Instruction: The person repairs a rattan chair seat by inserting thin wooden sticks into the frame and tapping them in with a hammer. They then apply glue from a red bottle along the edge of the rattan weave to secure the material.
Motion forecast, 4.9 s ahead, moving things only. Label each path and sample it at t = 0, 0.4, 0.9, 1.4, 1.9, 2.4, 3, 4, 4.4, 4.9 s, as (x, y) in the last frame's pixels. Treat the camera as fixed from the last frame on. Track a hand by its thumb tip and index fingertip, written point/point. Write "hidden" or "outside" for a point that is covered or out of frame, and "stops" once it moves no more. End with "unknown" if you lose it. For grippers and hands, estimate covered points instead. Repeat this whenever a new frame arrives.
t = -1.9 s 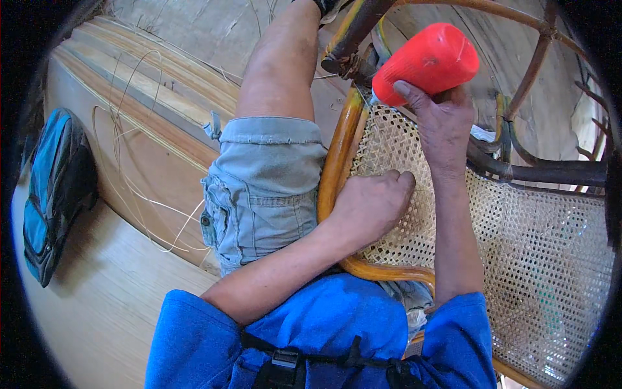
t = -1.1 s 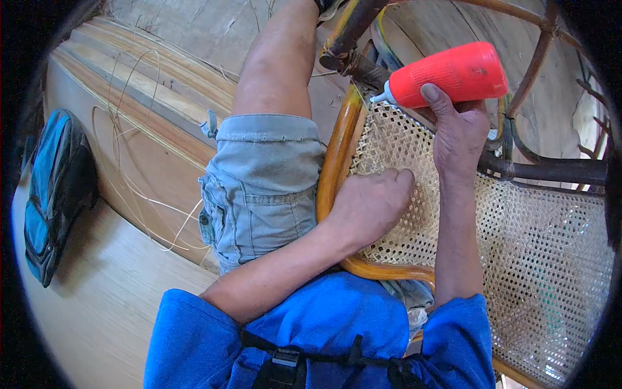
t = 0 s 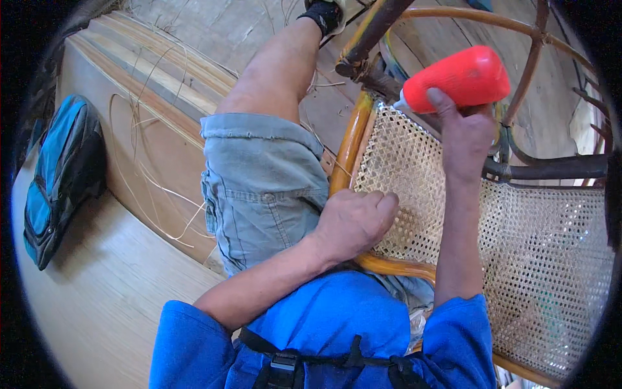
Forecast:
red glue bottle: (454, 80) (444, 82) (428, 75) (445, 81) (433, 84) (454, 87) (428, 91) (434, 102) (423, 100) (450, 111)
left hand: (384, 213)/(381, 212) (387, 208)/(383, 208) (393, 211)/(386, 207) stops
right hand: (430, 88)/(448, 78) (428, 87)/(439, 81) (404, 91)/(419, 74) (431, 85)/(444, 75) (416, 93)/(428, 82) (430, 99)/(449, 80) (402, 109)/(420, 90) (412, 119)/(431, 96) (397, 128)/(411, 99) (435, 122)/(450, 102)

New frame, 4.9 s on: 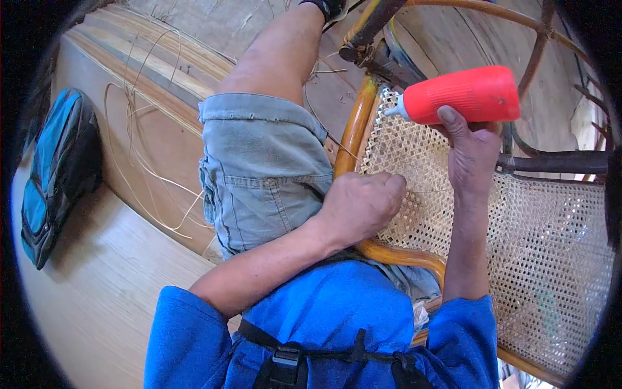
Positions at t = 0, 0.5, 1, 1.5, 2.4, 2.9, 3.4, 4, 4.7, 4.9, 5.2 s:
red glue bottle: (457, 96) (437, 96) (463, 97) (435, 99) (440, 104) (422, 103) (442, 110) (427, 112) (437, 121) (429, 120) (422, 116)
right hand: (442, 107)/(457, 88) (415, 113)/(427, 94) (439, 108)/(458, 89) (413, 119)/(423, 101) (418, 126)/(433, 102) (394, 133)/(409, 103) (423, 134)/(440, 105) (398, 143)/(415, 111) (414, 147)/(431, 119) (407, 147)/(423, 117) (394, 148)/(409, 115)

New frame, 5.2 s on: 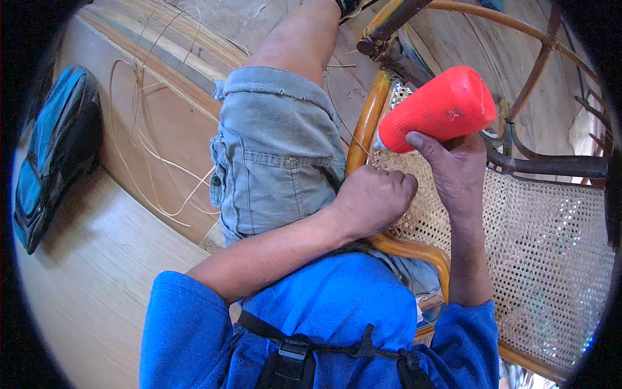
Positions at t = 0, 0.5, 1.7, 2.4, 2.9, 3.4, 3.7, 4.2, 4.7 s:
red glue bottle: (436, 110) (456, 118) (463, 130) (434, 135) (460, 148) (441, 147) (432, 151) (424, 146) (452, 153)
rattan chair with light woven seat: (492, 179) (495, 185) (505, 194) (488, 186) (499, 189) (489, 184) (489, 186) (489, 190) (490, 197)
left hand: (404, 194)/(399, 188) (401, 205)/(399, 197) (400, 207)/(399, 198) (399, 205)/(396, 200) (398, 211)/(398, 205) (395, 210)/(395, 204) (396, 211)/(394, 206) (384, 224)/(385, 215) (387, 223)/(387, 215)
right hand: (410, 138)/(424, 109) (422, 139)/(443, 111) (435, 151)/(457, 124) (402, 164)/(424, 132) (436, 170)/(455, 145) (414, 173)/(431, 146) (398, 181)/(417, 152) (393, 179)/(411, 141) (423, 175)/(446, 144)

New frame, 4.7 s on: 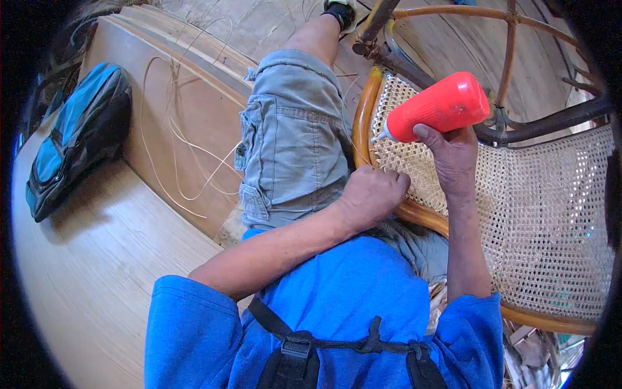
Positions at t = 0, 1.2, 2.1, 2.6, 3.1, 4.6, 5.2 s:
red glue bottle: (435, 108) (441, 116) (440, 121) (422, 116) (444, 117) (476, 269) (444, 317)
rattan chair with light woven seat: (484, 153) (487, 155) (486, 155) (485, 155) (492, 157) (505, 157) (495, 151)
left hand: (395, 193)/(394, 185) (395, 192)/(395, 185) (396, 191)/(396, 184) (394, 191)/(396, 183) (398, 191)/(397, 186) (394, 146)/(390, 141) (391, 148)/(395, 132)
right hand: (416, 128)/(430, 104) (423, 131)/(436, 111) (424, 134)/(437, 115) (398, 141)/(414, 113) (420, 139)/(436, 115) (490, 283)/(471, 270) (448, 317)/(441, 318)

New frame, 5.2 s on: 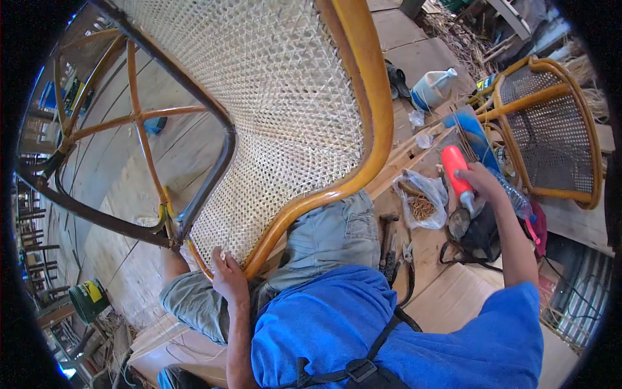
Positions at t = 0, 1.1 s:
right hand: (456, 171)/(459, 178) (418, 223)/(418, 225)

